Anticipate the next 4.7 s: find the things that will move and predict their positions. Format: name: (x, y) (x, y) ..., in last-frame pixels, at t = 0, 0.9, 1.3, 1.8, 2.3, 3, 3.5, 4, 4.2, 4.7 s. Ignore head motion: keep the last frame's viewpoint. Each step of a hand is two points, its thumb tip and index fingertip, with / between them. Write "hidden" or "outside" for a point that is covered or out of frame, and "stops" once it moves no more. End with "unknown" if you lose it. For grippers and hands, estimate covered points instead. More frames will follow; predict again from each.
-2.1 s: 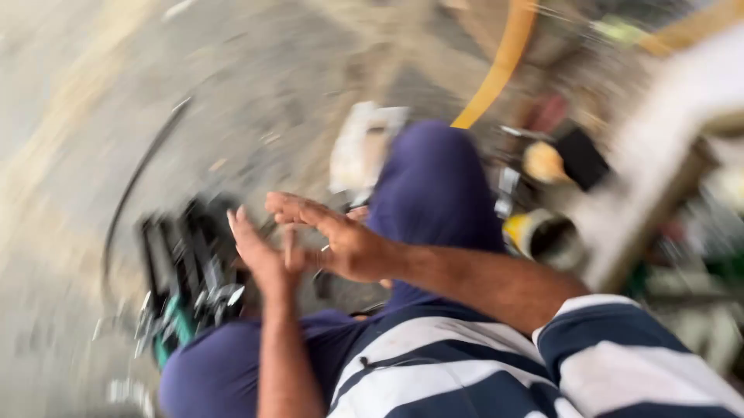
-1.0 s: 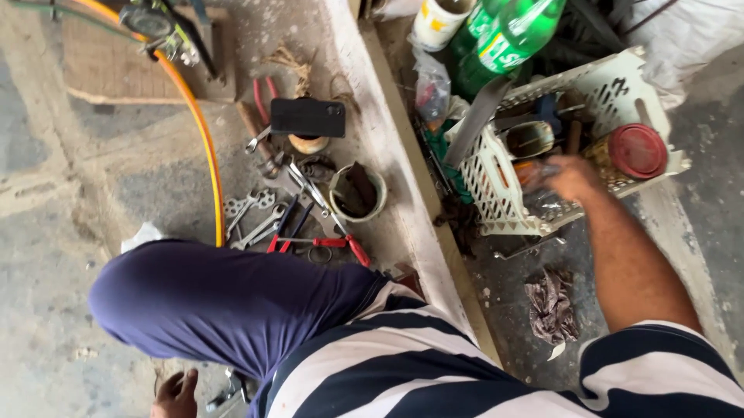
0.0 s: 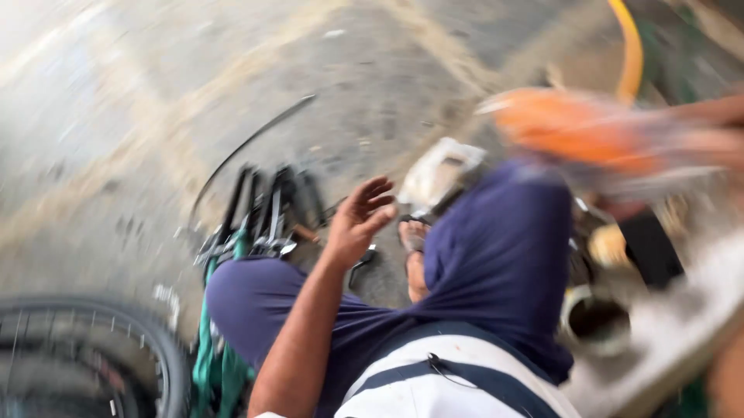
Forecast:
clear plastic bag of reflectors: outside (314, 222) (302, 211) (313, 194) (327, 227) (343, 202) (343, 208) (352, 212) (354, 207) (346, 203)
left hand: (390, 211)/(380, 181) (296, 212)/(283, 201) (314, 215)/(291, 203) (326, 207)/(322, 208) (318, 194)/(315, 203) (345, 208)/(330, 194) (316, 215)/(313, 207) (338, 227)/(334, 213) (342, 230)/(340, 207) (349, 226)/(345, 205)

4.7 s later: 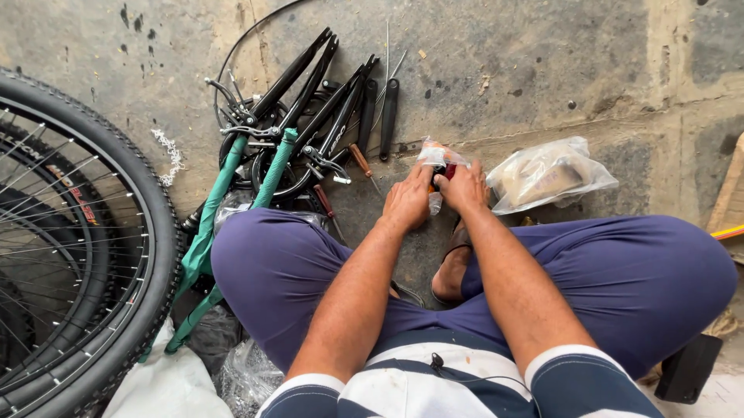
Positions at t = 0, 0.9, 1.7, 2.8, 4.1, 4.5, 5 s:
left hand: (421, 190)/(430, 163) (422, 192)/(426, 154) (424, 187)/(426, 157) (416, 209)/(415, 170) (417, 205)/(419, 155) stops
right hand: (431, 174)/(453, 152) (430, 166)/(433, 150) (429, 171)/(437, 152) (534, 329)/(541, 318) (418, 177)/(412, 163) (419, 187)/(407, 171) (432, 175)/(435, 161)

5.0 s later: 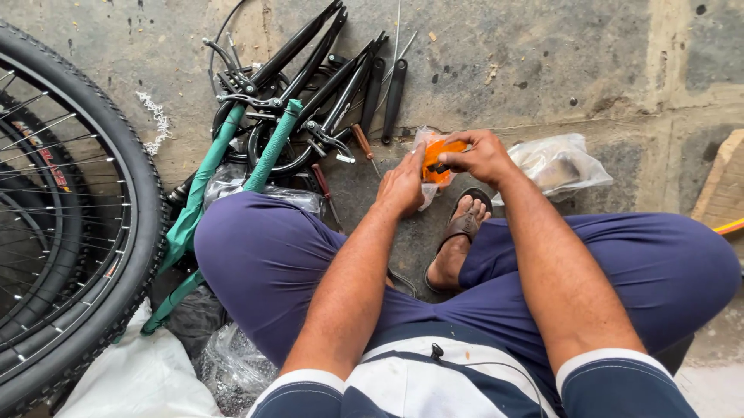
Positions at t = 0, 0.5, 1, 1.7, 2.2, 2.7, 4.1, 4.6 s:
clear plastic bag of reflectors: (434, 163) (430, 164) (434, 165) (418, 170) (416, 172) (435, 165) (419, 130) (421, 150)
white reflector with black bracket: hidden (467, 163) (520, 177) hidden hidden hidden hidden hidden
orange spoke reflector: hidden (457, 149) (523, 215) (529, 322) (525, 310) (596, 102) (448, 134) (448, 134)
left hand: (415, 188)/(423, 138) (416, 183)/(417, 132) (415, 182)/(417, 132) (397, 202)/(406, 143) (394, 202)/(404, 146) (424, 190)/(422, 131) (408, 161)/(405, 120) (414, 169)/(407, 116)
right hand: (435, 157)/(438, 143) (459, 144)/(454, 137) (551, 215)/(555, 187) (531, 309)/(534, 299) (527, 309)/(529, 304) (612, 139)/(615, 114) (400, 152)/(400, 137) (427, 160)/(421, 129)

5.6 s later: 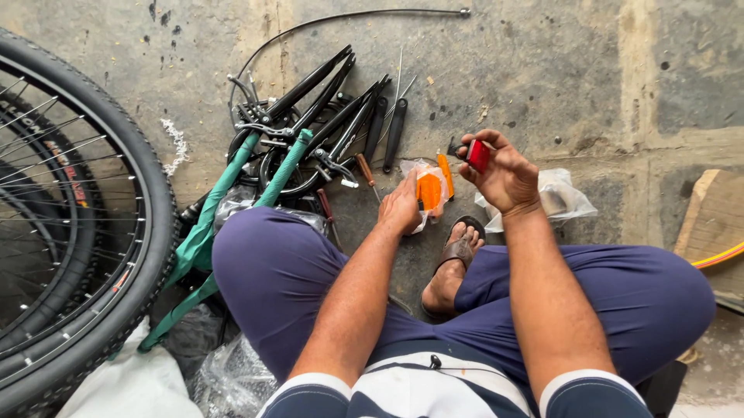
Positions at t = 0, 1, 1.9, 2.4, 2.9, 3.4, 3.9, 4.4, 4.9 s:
clear plastic bag of reflectors: (425, 192) (428, 179) (429, 184) (422, 193) (408, 187) (415, 193) (422, 199) (426, 187) (432, 181)
red reflector with black bracket: (475, 154) hidden (432, 198) (632, 229) (495, 374) (498, 385) hidden hidden hidden
left hand: (417, 209)/(413, 165) (418, 215)/(418, 173) (414, 208)/(415, 170) (407, 205)/(415, 163) (395, 224)/(400, 175) (394, 224)/(392, 201) (400, 211)/(414, 172) (418, 204)/(425, 165) (414, 209)/(423, 173)
right hand: (497, 157)/(481, 135) (420, 195)/(423, 195) (422, 205)/(428, 194) (612, 248)/(633, 227) (484, 377)/(495, 373) (480, 392)/(481, 391) (630, 319)/(632, 322) (418, 198)/(418, 189) (425, 175)/(434, 174)

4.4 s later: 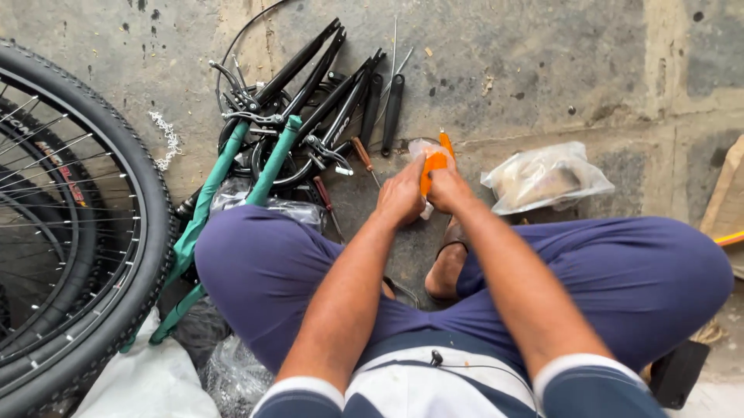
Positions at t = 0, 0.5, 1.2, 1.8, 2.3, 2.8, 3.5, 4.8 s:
clear plastic bag of reflectors: (429, 171) (436, 163) (434, 175) (434, 163) (441, 163) (441, 179) (450, 184) (435, 167)
orange spoke reflector: hidden hidden (475, 150) (492, 135) stops
orange spoke reflector: hidden hidden hidden hidden hidden hidden (462, 156) (482, 126)
orange spoke reflector: hidden hidden hidden hidden hidden hidden (457, 168) (478, 163)
left hand: (420, 189)/(426, 146) (417, 194)/(425, 154) (415, 197)/(416, 153) (420, 196)/(418, 153) (417, 194)/(422, 154) (427, 197)/(431, 149) (427, 195)/(427, 144) (429, 205)/(419, 151)
right hand: (421, 182)/(421, 172) (428, 156)/(438, 154) (470, 138)/(479, 123) (427, 163)/(432, 157) (420, 164)/(439, 149) (432, 188)/(444, 168) (461, 169)/(465, 153) (426, 166)/(424, 165)

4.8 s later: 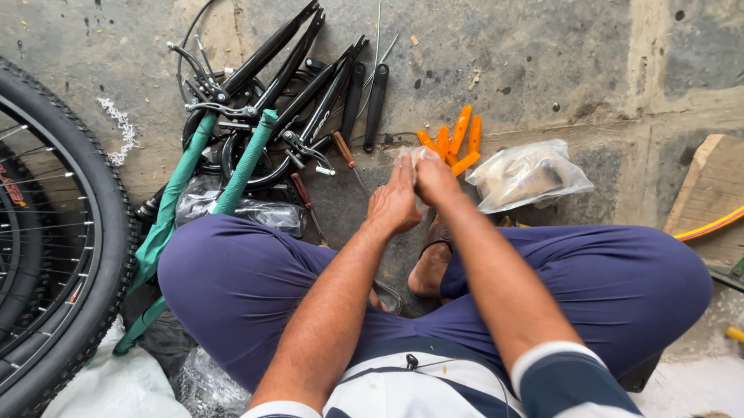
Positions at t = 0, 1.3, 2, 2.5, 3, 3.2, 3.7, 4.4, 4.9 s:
clear plastic bag of reflectors: (418, 165) (422, 180) (419, 168) (420, 166) (423, 180) (422, 180) (416, 173) (419, 168) (442, 146)
orange spoke reflector: hidden (460, 137) (458, 120) (458, 120) (458, 120) (458, 120) (458, 120) (458, 120) hidden
orange spoke reflector: hidden (421, 181) hidden hidden (463, 124) (458, 131) (449, 128) (463, 143) hidden
left hand: (412, 205)/(401, 148) (410, 210)/(404, 151) (412, 206)/(407, 150) (417, 207)/(412, 150) (411, 210)/(408, 151) (407, 210)/(402, 150) (405, 202)/(394, 144) (423, 201)/(411, 138) (434, 162)/(444, 106)
right hand: (409, 164)/(407, 162) (474, 135)/(481, 126) (413, 152)/(416, 165) (416, 171)/(422, 171) (477, 122)/(471, 114) (466, 130)/(470, 119) (437, 152)/(449, 139) (424, 182)/(424, 178) (616, 377)/(635, 367)

